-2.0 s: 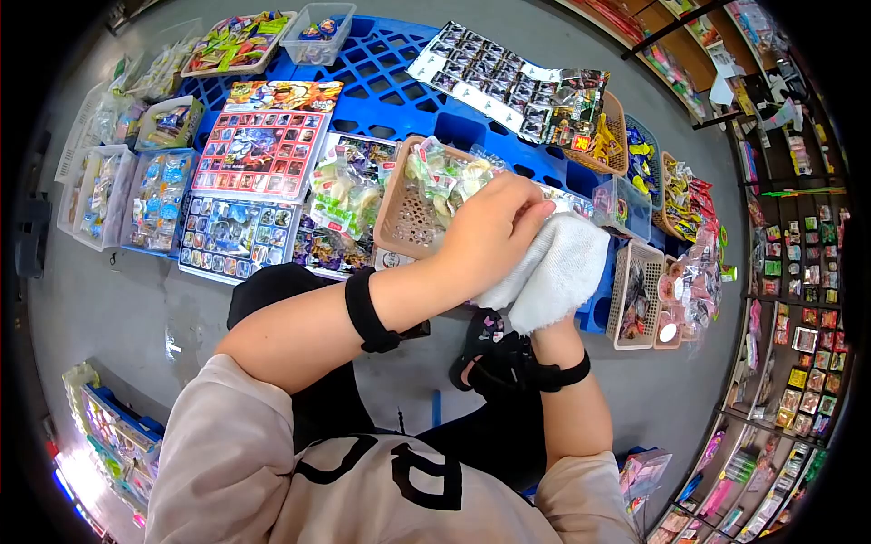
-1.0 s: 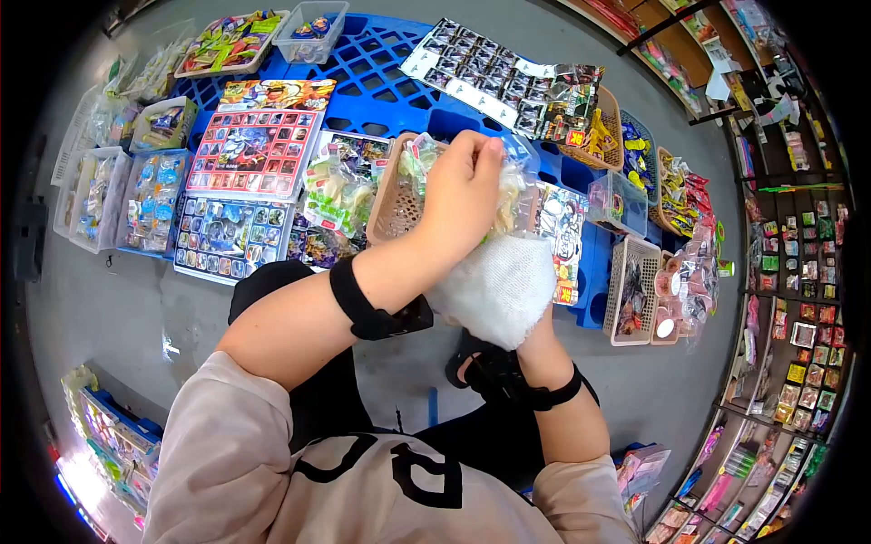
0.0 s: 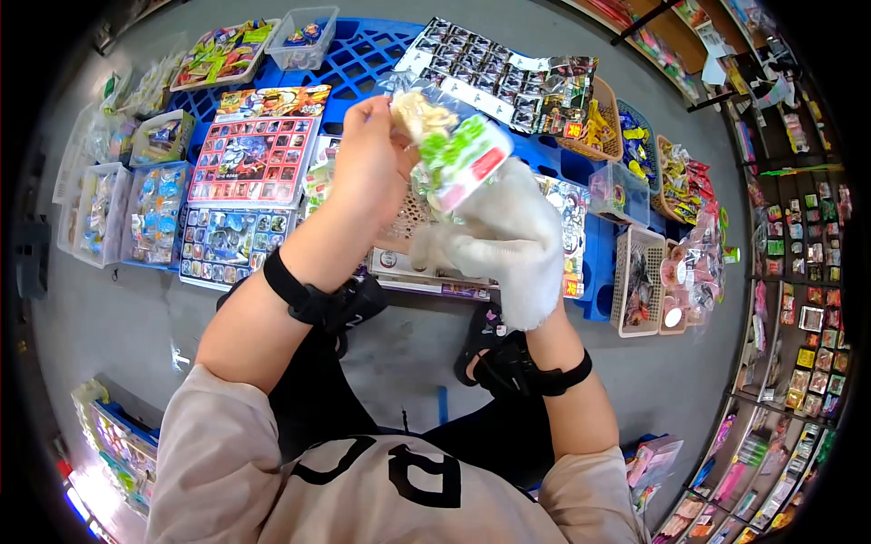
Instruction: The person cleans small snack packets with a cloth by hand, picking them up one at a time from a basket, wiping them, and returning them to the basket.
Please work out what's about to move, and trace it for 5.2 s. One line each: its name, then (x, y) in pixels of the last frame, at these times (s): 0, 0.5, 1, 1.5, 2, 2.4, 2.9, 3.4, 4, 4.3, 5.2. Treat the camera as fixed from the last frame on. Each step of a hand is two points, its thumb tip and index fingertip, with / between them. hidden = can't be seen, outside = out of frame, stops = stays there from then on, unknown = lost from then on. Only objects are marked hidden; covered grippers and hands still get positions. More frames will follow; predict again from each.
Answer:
white cleaning cloth: (510, 242) (537, 235) (527, 264) (574, 259) (573, 274) (534, 249) (507, 257) (507, 279) (541, 234) (528, 244) (486, 260)
clear snack packet with green and red label: (446, 143) (499, 186) (508, 229) (520, 246) (540, 218) (495, 235) (511, 200) (504, 208) (521, 215) (517, 208) (491, 197)
left hand: (391, 103)/(404, 98) (482, 175)/(453, 108) (501, 261)/(493, 235) (515, 276)/(504, 251) (529, 235)/(529, 218) (533, 198)/(529, 196) (507, 174)/(507, 171) (480, 163)/(480, 159) (524, 199)/(515, 195) (512, 175)/(504, 169) (485, 156)/(478, 158)
right hand: (475, 228)/(474, 194) (532, 205)/(540, 194) (503, 238)/(520, 210) (582, 230)/(592, 219) (555, 233)/(556, 211) (532, 216)/(531, 201) (501, 227)/(516, 204) (502, 256)/(513, 229) (516, 231)/(536, 205) (508, 229)/(521, 212) (473, 241)/(477, 215)

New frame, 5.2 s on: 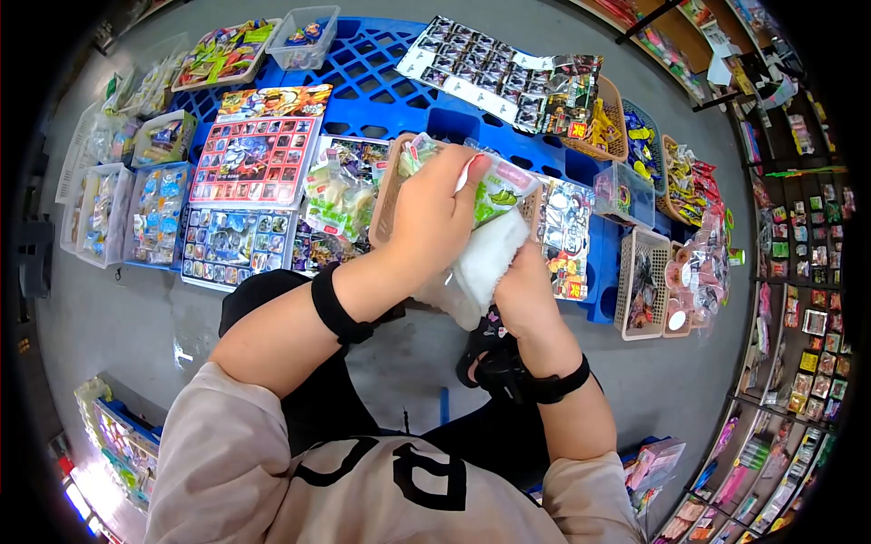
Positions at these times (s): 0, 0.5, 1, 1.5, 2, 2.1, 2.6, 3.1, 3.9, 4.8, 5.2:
white cleaning cloth: (485, 265) (491, 254) (526, 265) (541, 255) (521, 249) (505, 255) (505, 259) (516, 255) (518, 271) (525, 199) (521, 214)
clear snack packet with green and red label: (490, 201) (470, 195) (487, 200) (511, 226) (511, 199) (497, 185) (500, 194) (482, 198) (501, 199) (490, 177) (490, 181)
left hand: (483, 159)/(477, 161) (453, 142)/(467, 154) (522, 201)/(518, 168) (524, 221)/(510, 197) (523, 173)/(496, 171) (519, 160)/(493, 161) (518, 164)/(490, 162) (502, 149)/(474, 148) (523, 196)/(519, 166) (489, 159)/(512, 161) (495, 171)/(524, 183)
right hand: (472, 245)/(476, 219) (477, 244)/(487, 218) (508, 257)/(525, 221) (526, 233)/(532, 209) (502, 233)/(519, 207) (488, 243)/(508, 215) (484, 244)/(500, 209) (508, 242)/(506, 213) (523, 230)/(518, 210) (468, 212)/(491, 173) (473, 223)/(497, 185)

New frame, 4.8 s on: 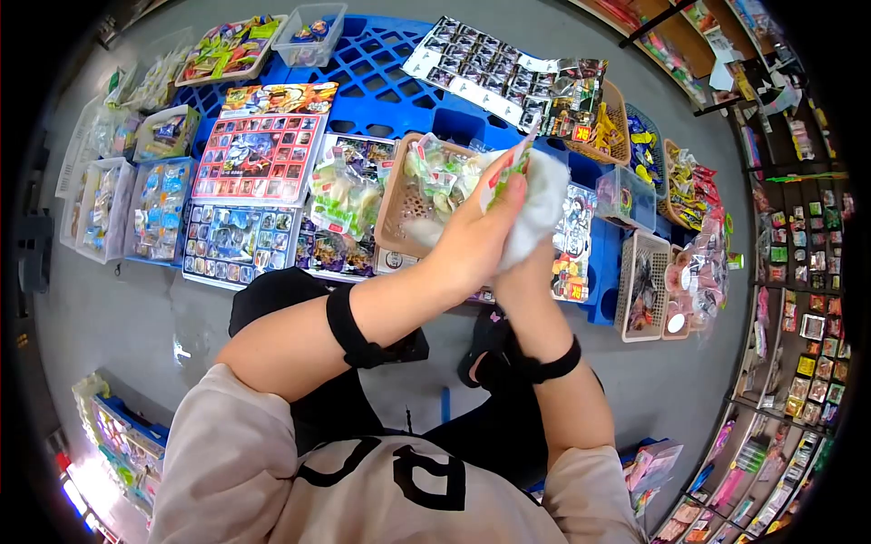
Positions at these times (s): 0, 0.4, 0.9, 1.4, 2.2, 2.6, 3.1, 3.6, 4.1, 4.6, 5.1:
white cleaning cloth: (536, 201) (531, 216) (524, 232) (497, 241) (530, 231) (531, 206) (526, 225) (560, 245) (503, 265) (514, 298) (531, 281)
clear snack packet with green and red label: (504, 180) (504, 183) (509, 189) (499, 195) (413, 112) (455, 148) (496, 187) (532, 224) (515, 250) (499, 275) (512, 265)
left hand: (504, 162)/(524, 164) (510, 174)/(535, 186) (521, 192)/(510, 160) (499, 168)/(510, 176) (407, 87)/(435, 83) (505, 170)/(534, 151) (502, 185)/(535, 215) (511, 246)/(501, 211) (472, 264)/(478, 251) (462, 285)/(468, 264) (481, 271)/(496, 248)
right hand: (481, 213)/(503, 175) (485, 224)/(508, 187) (517, 224)/(528, 196) (509, 229)/(507, 209) (556, 239)/(551, 211) (482, 231)/(510, 176) (484, 249)/(517, 193) (584, 219)/(580, 212) (519, 274)/(517, 248) (530, 293)/(532, 276) (520, 276)/(527, 246)

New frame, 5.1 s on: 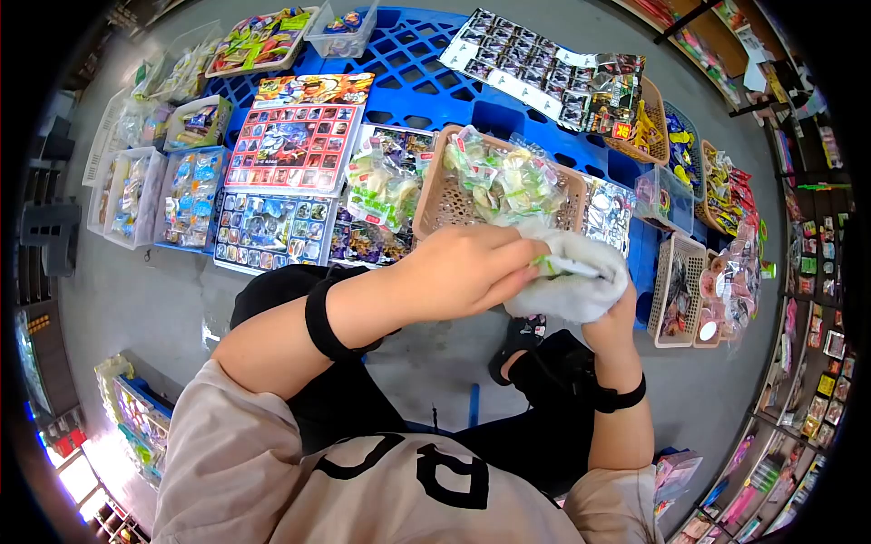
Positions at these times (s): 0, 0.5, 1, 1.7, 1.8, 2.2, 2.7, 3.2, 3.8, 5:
white cleaning cloth: (574, 283) (601, 286) (672, 251) (737, 274) (739, 274) (735, 283) (552, 221) (572, 227) (571, 202) (568, 264)
clear snack packet with green and red label: (555, 265) (524, 223) (386, 177) stops
clear snack packet with green and red label: hidden hidden hidden (530, 196) (524, 193) (553, 171) (521, 161) (556, 200) (556, 196) (550, 242)
left hand: (524, 270)/(540, 247) (496, 218)/(490, 204) (375, 182)/(360, 157) (506, 216)/(536, 212) (496, 214)/(523, 210) (552, 144)/(555, 134) (545, 154)/(587, 179) (591, 219)/(590, 186) (554, 163)/(586, 183) (579, 198)/(571, 210)
right hand: (563, 277)/(571, 246) (675, 262)/(674, 246) (719, 261)/(721, 246) (762, 277)/(757, 270) (763, 277)/(758, 269) (743, 271)/(755, 234) (528, 228)/(586, 170) (556, 199)/(612, 171) (555, 215)/(583, 171) (604, 210)/(584, 198)

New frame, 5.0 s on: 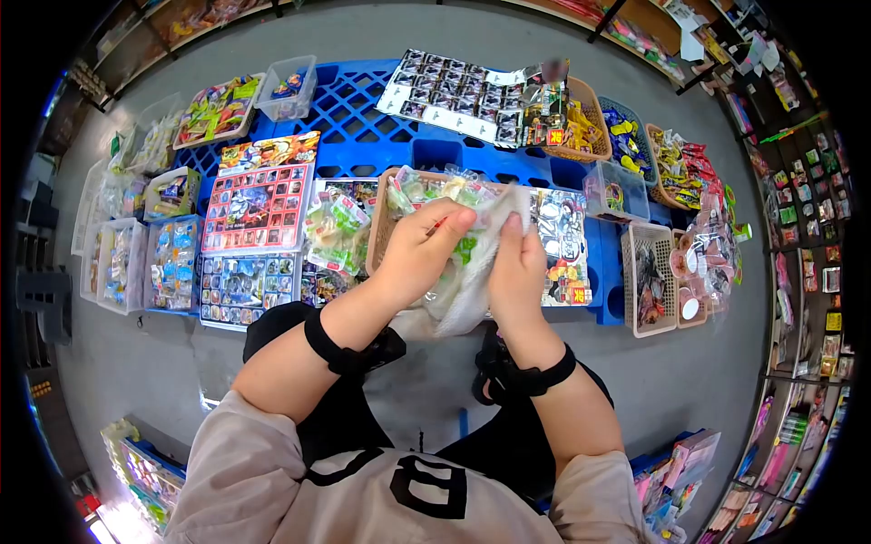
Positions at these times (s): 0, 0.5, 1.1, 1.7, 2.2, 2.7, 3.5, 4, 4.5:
white cleaning cloth: (479, 272) (460, 275) (469, 267) (471, 247) (459, 262) (521, 219) (455, 255) (458, 265) (483, 254)
clear snack packet with green and red label: (457, 256) (455, 237) (428, 208) (455, 239) (436, 244) (428, 223) (427, 211) (434, 187) (453, 244)
left hand: (468, 210)/(471, 223) (459, 192)/(458, 196) (423, 152)/(423, 162) (464, 248)/(470, 228) (439, 238)/(454, 219) (413, 166)/(423, 169) (407, 159)/(415, 160) (422, 162)/(405, 132) (460, 220)/(459, 215)
right hand: (501, 215)/(485, 209) (492, 208)/(477, 194) (491, 236)/(475, 231) (482, 232)/(482, 202) (476, 227)/(492, 228) (566, 197)/(555, 207) (443, 237)/(430, 234) (489, 232)/(491, 231) (506, 237)/(506, 217)

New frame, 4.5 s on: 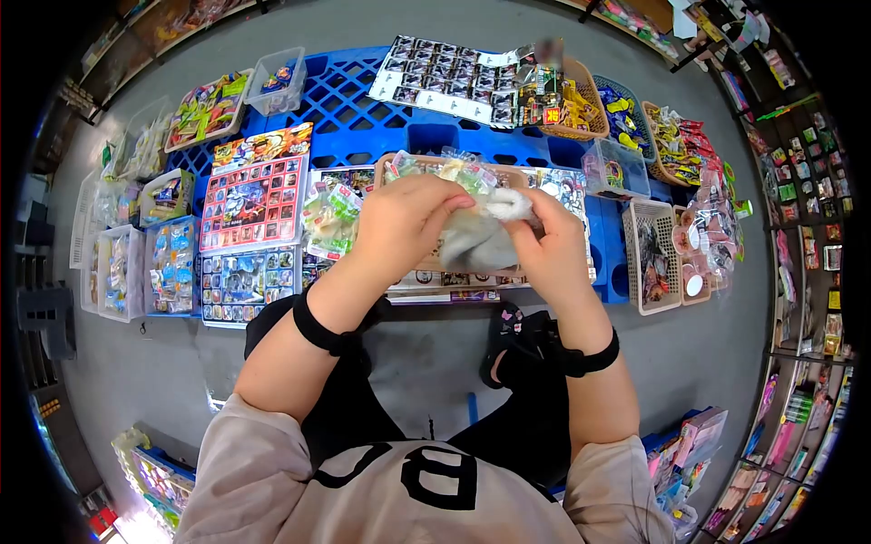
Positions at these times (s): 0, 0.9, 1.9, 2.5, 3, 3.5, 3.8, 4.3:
white cleaning cloth: (487, 234) (488, 224) (459, 229) (406, 206) (397, 212) (406, 215) (410, 244) (574, 234)
clear snack packet with green and red label: (456, 224) (426, 253) (399, 213) (393, 229) (378, 228) (386, 199) (393, 173) (339, 212)
left hand: (461, 199)/(461, 194) (462, 217)/(451, 199) (388, 139)/(396, 152) (390, 165)/(426, 173) (353, 171)/(411, 172) (381, 174)/(406, 174) (394, 162)/(387, 154) (367, 212)/(341, 189)
right hand: (510, 215)/(509, 194) (497, 199)/(494, 178) (456, 202)/(451, 195) (409, 257)/(401, 204) (391, 284)/(385, 224) (406, 269)/(399, 224) (434, 250)/(427, 246) (652, 213)/(625, 205)

